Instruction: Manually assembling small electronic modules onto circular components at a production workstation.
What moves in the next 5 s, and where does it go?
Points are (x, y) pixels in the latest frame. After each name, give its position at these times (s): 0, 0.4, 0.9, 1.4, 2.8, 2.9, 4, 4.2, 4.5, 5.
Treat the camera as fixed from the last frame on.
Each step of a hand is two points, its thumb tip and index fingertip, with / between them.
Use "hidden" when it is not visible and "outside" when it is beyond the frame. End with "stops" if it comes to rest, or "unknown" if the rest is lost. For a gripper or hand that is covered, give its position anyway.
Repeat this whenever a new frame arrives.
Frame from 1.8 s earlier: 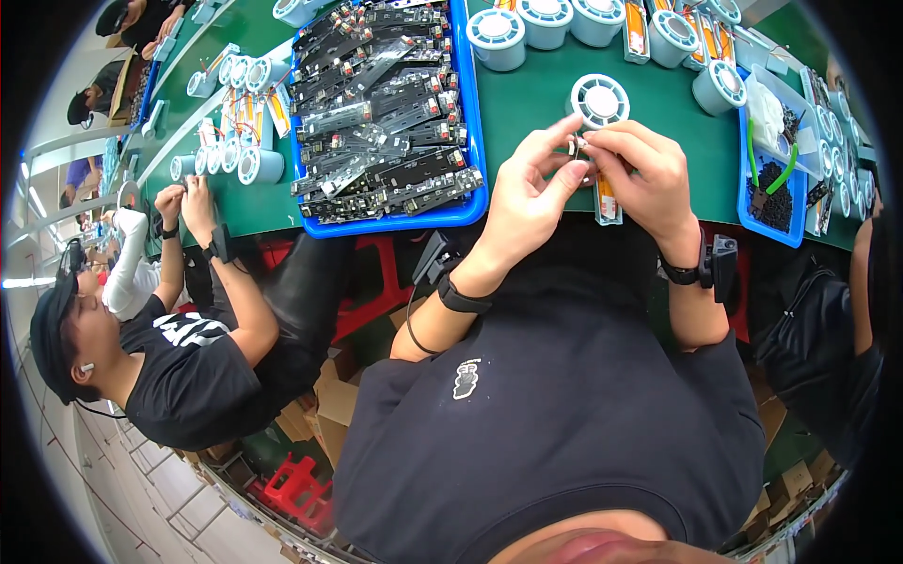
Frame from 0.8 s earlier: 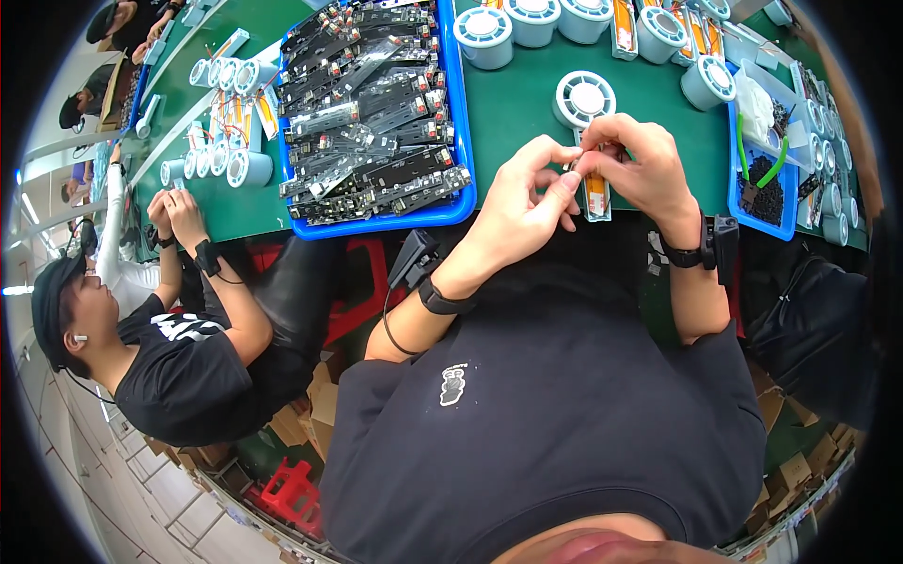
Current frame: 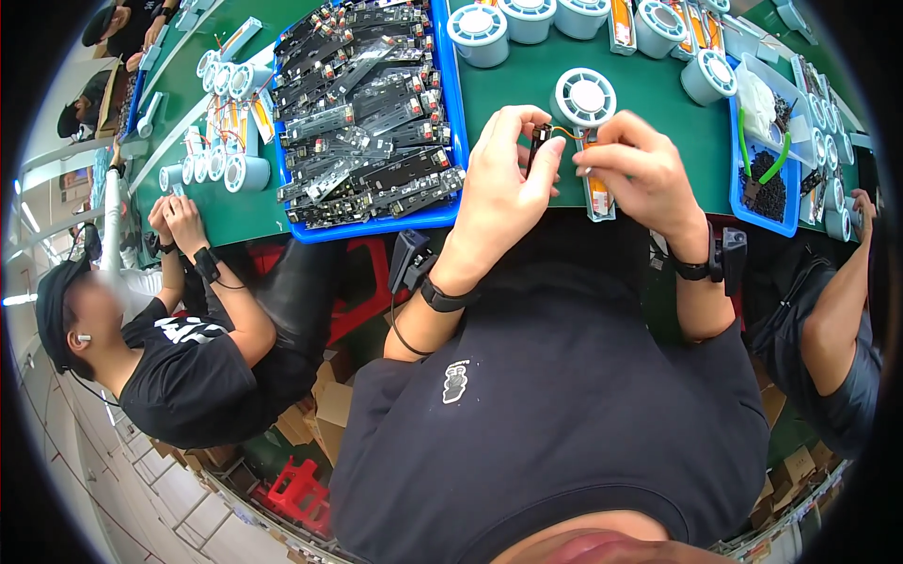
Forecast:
black circuit board strip: (538, 145) (559, 144) (569, 147) (583, 148) (575, 149) (575, 149) (571, 154) (572, 161) (569, 162) (560, 153)
left hand: (555, 146)/(546, 124) (570, 156)/(569, 122) (573, 157)/(572, 125) (578, 156)/(583, 125) (588, 165)/(587, 134) (588, 165)/(587, 133) (592, 164)/(584, 134) (591, 172)/(586, 141) (587, 172)/(582, 141) (579, 167)/(570, 135)
right hand: (591, 166)/(581, 156) (597, 132)/(588, 118) (590, 140)/(581, 131) (595, 159)/(588, 146) (598, 137)/(602, 136) (598, 137)/(601, 136) (598, 140)/(603, 138) (597, 144)/(603, 142) (595, 145)/(596, 138) (582, 150)/(587, 140)

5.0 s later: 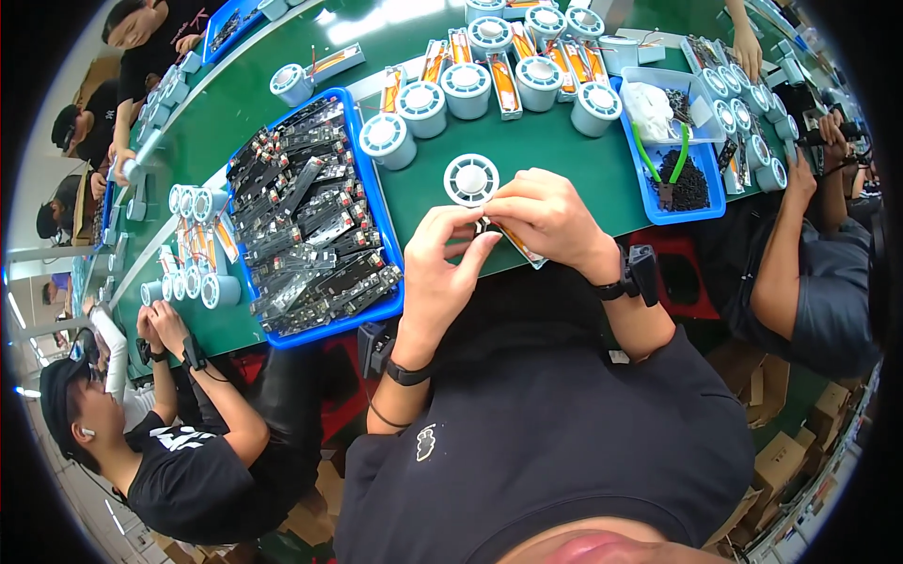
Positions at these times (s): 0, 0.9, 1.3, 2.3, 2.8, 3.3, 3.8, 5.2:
light blue handheld fan housing: (473, 188) (473, 188) (473, 188) (473, 188) (473, 188) (473, 188) (510, 224) (507, 215)
black circuit board strip: (474, 228) (476, 226) (472, 226) (474, 219) (470, 223) (508, 248) (531, 195) (537, 179)
left hand: (493, 236)/(479, 210) (484, 231)/(478, 210) (482, 229)/(477, 207) (485, 231)/(480, 205) (480, 233)/(465, 195) (507, 239)/(500, 220) (512, 201)/(514, 189) (523, 204)/(506, 203)
right hand: (493, 220)/(493, 210) (489, 217)/(493, 211) (490, 215)/(493, 211) (492, 219)/(493, 208) (491, 219)/(488, 208) (521, 257)/(529, 238) (534, 213)/(537, 197) (539, 180)/(524, 170)

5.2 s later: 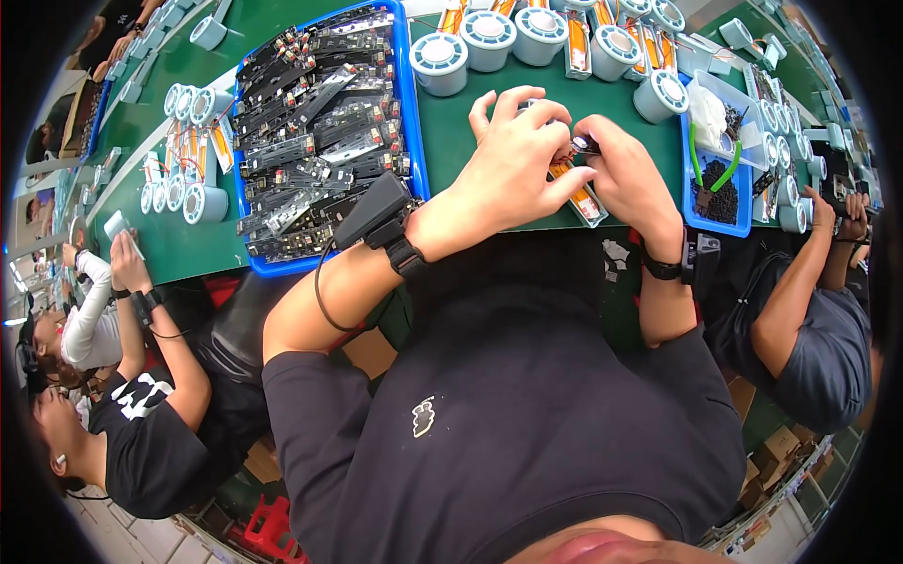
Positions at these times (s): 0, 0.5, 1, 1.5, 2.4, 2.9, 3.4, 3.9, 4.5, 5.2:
light blue handheld fan housing: (562, 172) (570, 182) (568, 187) (569, 180) (566, 179) (560, 177) (547, 150) (544, 142) (548, 148) outside
black circuit board strip: (588, 145) (588, 154) (586, 157) (586, 153) (588, 163) (586, 173) (594, 174) (576, 181) (583, 186) outside
left hand: (569, 166)/(553, 160) (566, 157)/(563, 150) (559, 157)/(565, 150) (553, 156)/(562, 148) (551, 160)/(552, 156) (525, 167)/(534, 157) (533, 170)/(544, 162) (538, 177)/(535, 174) (538, 181)/(542, 175) outside
right hand: (589, 147)/(578, 132) (584, 160)/(572, 146) (578, 163)/(567, 147) (584, 163)/(576, 143) (579, 170)/(571, 145) (572, 184)/(573, 150) (577, 182)/(578, 152) (589, 194)/(575, 161) (602, 175)/(586, 164) (609, 157)/(591, 159)

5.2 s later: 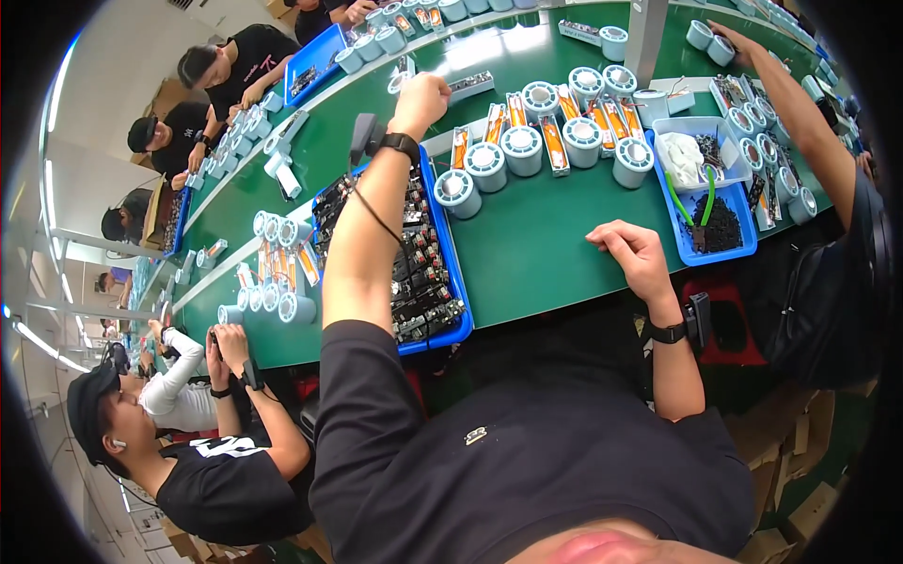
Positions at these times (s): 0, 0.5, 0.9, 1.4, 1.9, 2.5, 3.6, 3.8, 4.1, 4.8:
black circuit board strip: (470, 83) (488, 77) hidden hidden hidden hidden hidden hidden hidden hidden
light blue handheld fan housing: (456, 188) (456, 188) (483, 189) (518, 249) (524, 249) (524, 249) (524, 249) (521, 245) (523, 247) (518, 238)
black circuit board strip: hidden hidden hidden hidden hidden (381, 225) (513, 297) (511, 285) (519, 272) (522, 294)
left hand: (448, 98)/(446, 91) (477, 191)/(439, 127) (479, 216)/(485, 161) (492, 249)/(531, 242) (373, 271)/(377, 237) (393, 254)/(381, 230) (521, 300)/(515, 274) (519, 289)/(514, 260) (514, 279)/(520, 254) (533, 287)/(527, 253)
right hand: (605, 232)/(593, 238) (604, 233)/(592, 240) (600, 227)/(587, 234) (590, 211)/(575, 218) (592, 211)/(579, 222) (618, 223)/(603, 231) (553, 289)/(536, 280) (544, 286)/(531, 276) (536, 267)/(529, 260) (538, 270)/(532, 263)

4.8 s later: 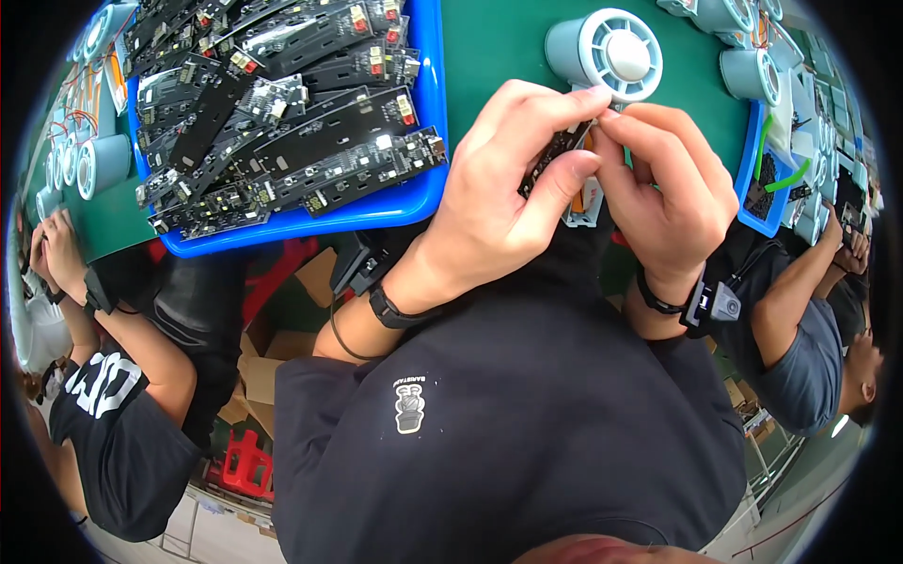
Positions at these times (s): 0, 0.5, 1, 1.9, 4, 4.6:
black circuit board strip: (556, 155) (546, 118) (562, 114) (551, 161) hidden (626, 136)
left hand: (582, 153)/(598, 91) (565, 137)/(577, 86) (586, 126)/(593, 75) (570, 165)/(586, 127) (609, 157)/(627, 134) (614, 145)/(636, 103)
right hand: (597, 125)/(609, 116) (585, 117)/(605, 119) (596, 112)/(615, 115) (579, 135)/(608, 126) (615, 152)/(620, 132) (637, 118)/(661, 92)

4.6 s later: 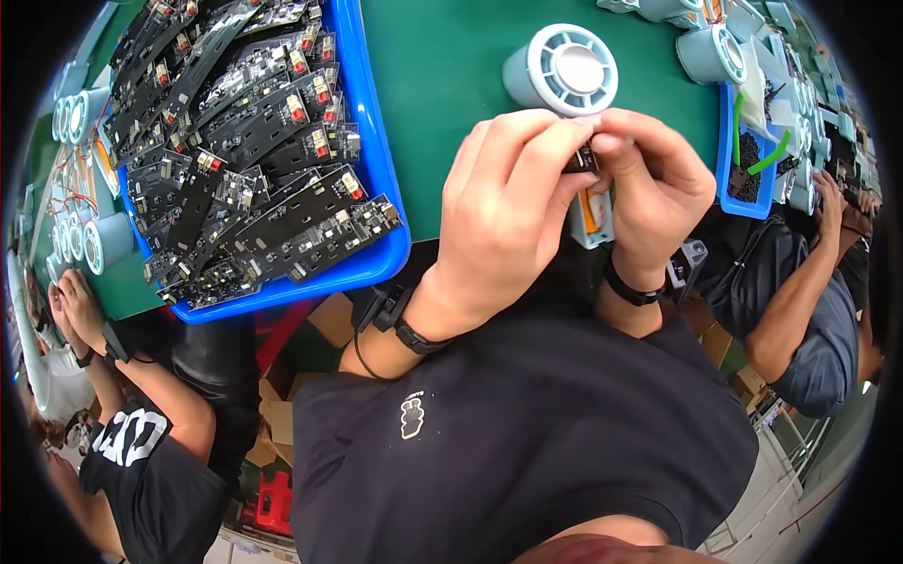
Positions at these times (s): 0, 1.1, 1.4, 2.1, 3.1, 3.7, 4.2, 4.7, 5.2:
light blue handheld fan housing: (567, 87) (567, 87) (567, 87) (567, 87) (617, 129) (555, 61) (557, 75) (561, 79) (558, 92)
black circuit board strip: (581, 159) (512, 115) (508, 112) (512, 107) (660, 113) (634, 116) (643, 125) (637, 118) (631, 138)
left hand: (573, 169)/(583, 125) (560, 179)/(565, 141) (563, 181)/(571, 150) (575, 179)/(594, 143) (590, 117)/(593, 106) (578, 112)/(585, 97) (562, 134)/(561, 111) (568, 133)/(572, 113) (563, 147)/(571, 133)
right hand: (593, 136)/(611, 104) (587, 154)/(572, 128) (593, 172)/(562, 122) (630, 202)/(652, 115) (640, 121)/(646, 109) (625, 125)/(608, 87) (623, 139)/(621, 92) (616, 141)/(617, 94) (607, 155)/(605, 102)

